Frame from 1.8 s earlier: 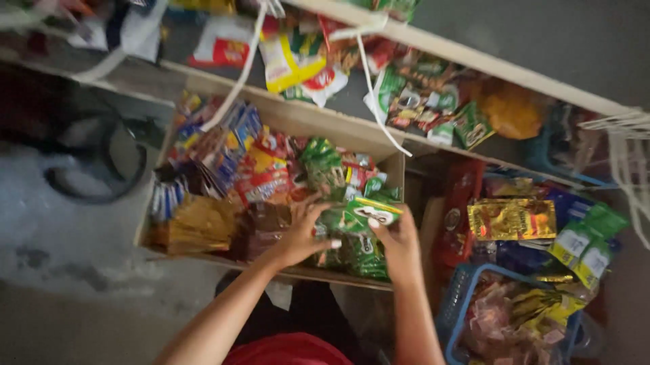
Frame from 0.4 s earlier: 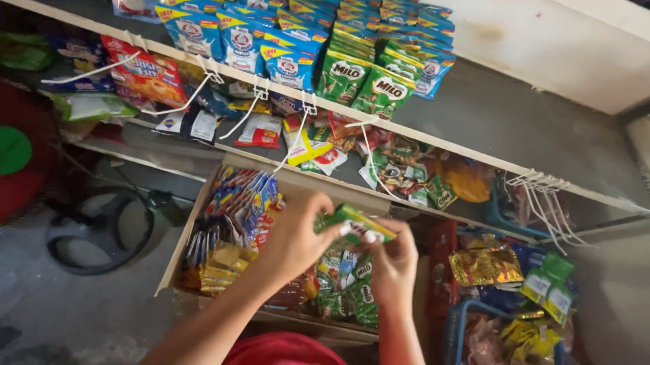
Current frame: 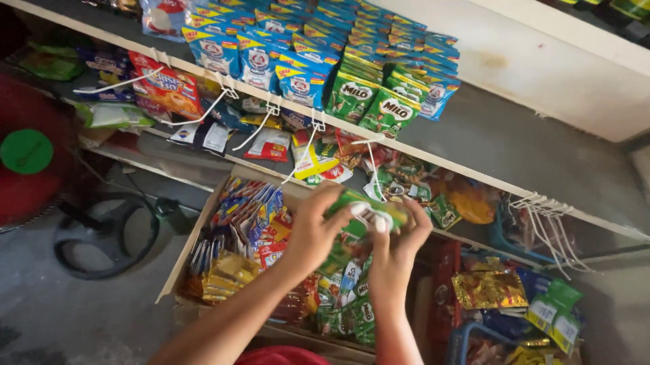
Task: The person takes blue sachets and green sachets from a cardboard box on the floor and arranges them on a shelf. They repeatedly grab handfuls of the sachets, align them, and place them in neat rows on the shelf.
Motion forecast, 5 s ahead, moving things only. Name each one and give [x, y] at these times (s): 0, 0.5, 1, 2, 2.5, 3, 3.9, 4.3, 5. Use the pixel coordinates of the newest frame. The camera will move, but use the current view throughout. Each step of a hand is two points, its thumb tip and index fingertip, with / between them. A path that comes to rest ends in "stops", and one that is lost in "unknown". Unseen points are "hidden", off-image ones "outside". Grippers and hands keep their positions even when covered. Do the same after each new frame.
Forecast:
green Milo sachet strip: [364, 220] [372, 243] [380, 239] [440, 105] [483, 68] [429, 93] stops
green Milo sachet strip: [337, 225] [337, 225] [337, 225] [337, 225] [337, 225] [326, 230] [314, 237] [323, 225] [397, 193]
left hand: [356, 214]/[355, 203] [330, 231]/[333, 224] [350, 226]/[361, 203] [350, 96]/[349, 95] [372, 110]/[374, 103] [365, 160]/[368, 148] [309, 272]/[310, 255] [314, 251]/[310, 237] [378, 194]/[380, 180]
right hand: [375, 226]/[397, 203] [418, 219]/[406, 211] [399, 225]/[399, 218] [447, 138]/[460, 133] [479, 105]/[483, 105] [479, 132]/[491, 127] [323, 258]/[329, 258] [326, 249]/[327, 241] [414, 199]/[421, 190]

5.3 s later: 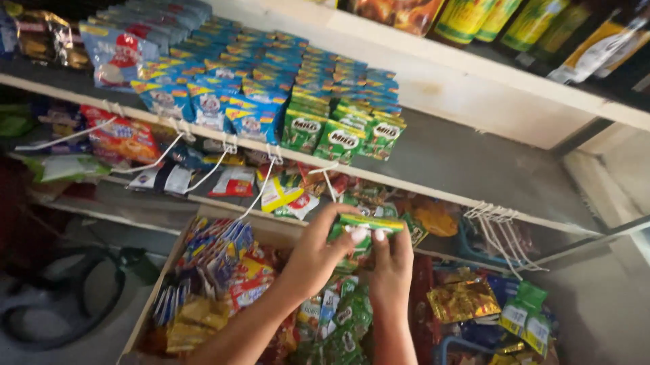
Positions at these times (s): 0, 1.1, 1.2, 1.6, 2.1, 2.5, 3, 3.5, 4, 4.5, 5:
green Milo sachet strip: [364, 238] [363, 239] [358, 238] [362, 246] [377, 251] [374, 247] [381, 250] [377, 247] [392, 239] [417, 171] [394, 156]
left hand: [359, 230]/[358, 219] [321, 222]/[330, 212] [330, 225]/[338, 218] [334, 247]/[334, 226] [325, 211]/[336, 211] [347, 228]/[347, 204] [319, 226]/[326, 221] [343, 228]/[341, 203] [348, 208]/[334, 177] [414, 132]/[408, 141] [418, 151]/[402, 135]
right hand: [378, 235]/[379, 224] [390, 231]/[392, 221] [378, 230]/[388, 217] [373, 236]/[384, 219] [407, 239]/[402, 228] [384, 238]/[400, 220] [431, 237]/[428, 214] [405, 235]/[403, 213] [433, 236]/[423, 213] [433, 171]/[444, 150] [401, 157]/[421, 149]

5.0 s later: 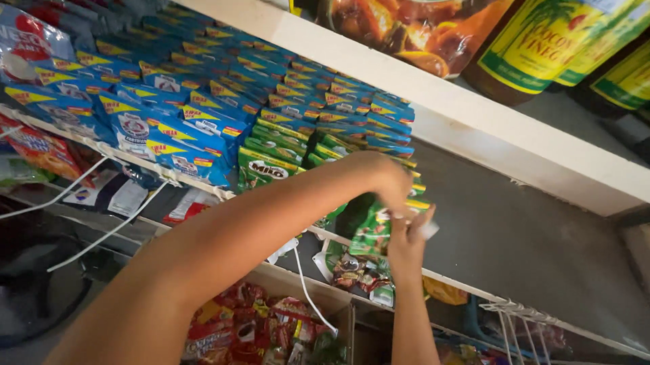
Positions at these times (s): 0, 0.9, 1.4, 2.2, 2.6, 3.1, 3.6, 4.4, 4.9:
green Milo sachet strip: [384, 225] [387, 210] [385, 214] [353, 241] stops
left hand: [418, 225]/[401, 187] [367, 214]/[398, 169] [361, 248]/[393, 178] [259, 306]/[253, 267] outside outside outside outside outside
right hand: [398, 217]/[428, 205] [381, 230]/[407, 201] [422, 182]/[406, 185] [475, 316]/[450, 298] outside outside outside outside outside

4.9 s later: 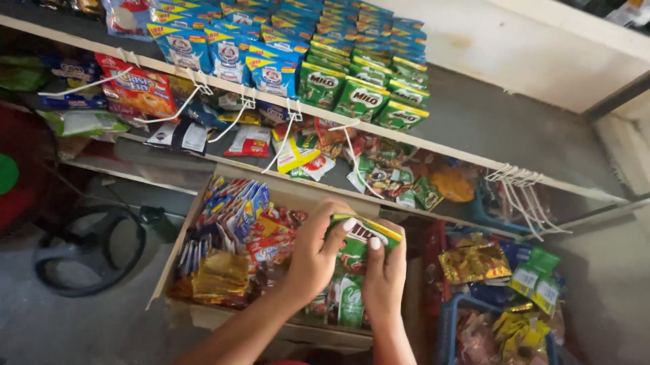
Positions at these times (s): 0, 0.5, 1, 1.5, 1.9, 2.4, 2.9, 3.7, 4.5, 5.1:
green Milo sachet strip: [361, 243] [404, 229] [401, 219] [420, 223] [408, 222] [421, 218] [437, 189] [509, 101] [450, 82] [456, 66]
left hand: [350, 226]/[347, 216] [349, 214]/[346, 204] [378, 216]/[367, 192] [345, 213]/[346, 211] [368, 195]/[388, 188] [338, 200]/[345, 199] [427, 228]/[397, 167] [471, 121]/[490, 67] [434, 76]/[438, 67] [465, 52]/[462, 49]
right hand: [377, 236]/[378, 221] [440, 212]/[435, 199] [397, 212]/[406, 198] [445, 207]/[444, 191] [407, 212]/[420, 190] [452, 197]/[455, 177] [422, 199]/[435, 176] [461, 146]/[499, 95] [427, 111]/[436, 94] [423, 106]/[428, 93]

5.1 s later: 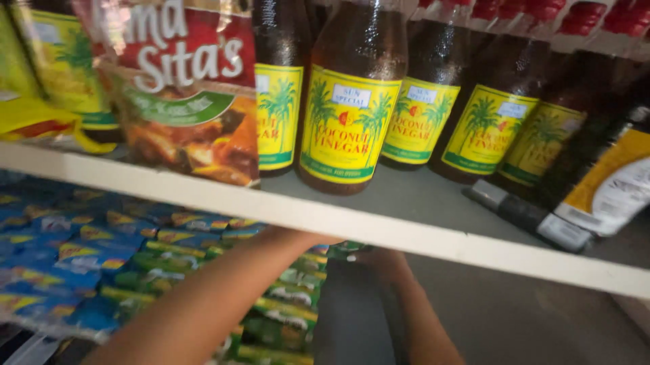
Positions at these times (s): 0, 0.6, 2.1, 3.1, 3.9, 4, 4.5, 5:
green Milo sachet strip: [347, 249] [347, 283] [361, 232] hidden hidden hidden hidden hidden
left hand: [364, 219]/[365, 209] outside [341, 208]/[349, 193] outside outside outside outside outside
right hand: [358, 257]/[361, 238] [415, 270]/[414, 256] [340, 241]/[366, 207] outside outside outside outside outside

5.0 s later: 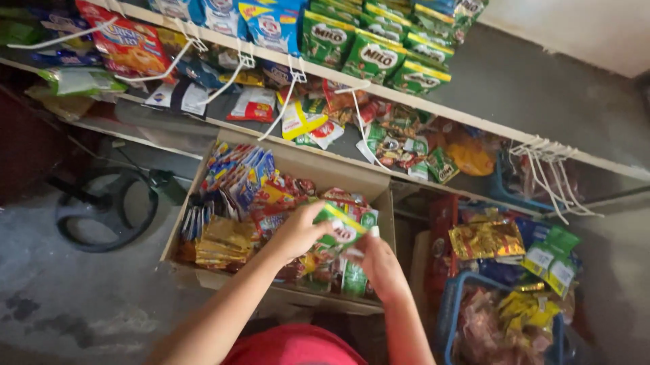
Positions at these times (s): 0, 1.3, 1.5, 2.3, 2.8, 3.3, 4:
green Milo sachet strip: [340, 229] [363, 217] [371, 220] [383, 208] [411, 200] [544, 83] [465, 71]
left hand: [336, 226]/[335, 211] [348, 188]/[359, 177] [346, 193]/[366, 175] [315, 201]/[320, 191] [394, 225]/[388, 159] [532, 98]/[547, 15] [466, 59]/[482, 29]
right hand: [370, 235]/[355, 240] [378, 217]/[401, 196] [385, 219]/[413, 201] [407, 219]/[436, 186] [408, 215]/[451, 187] [531, 100]/[572, 71] [460, 78]/[485, 54]

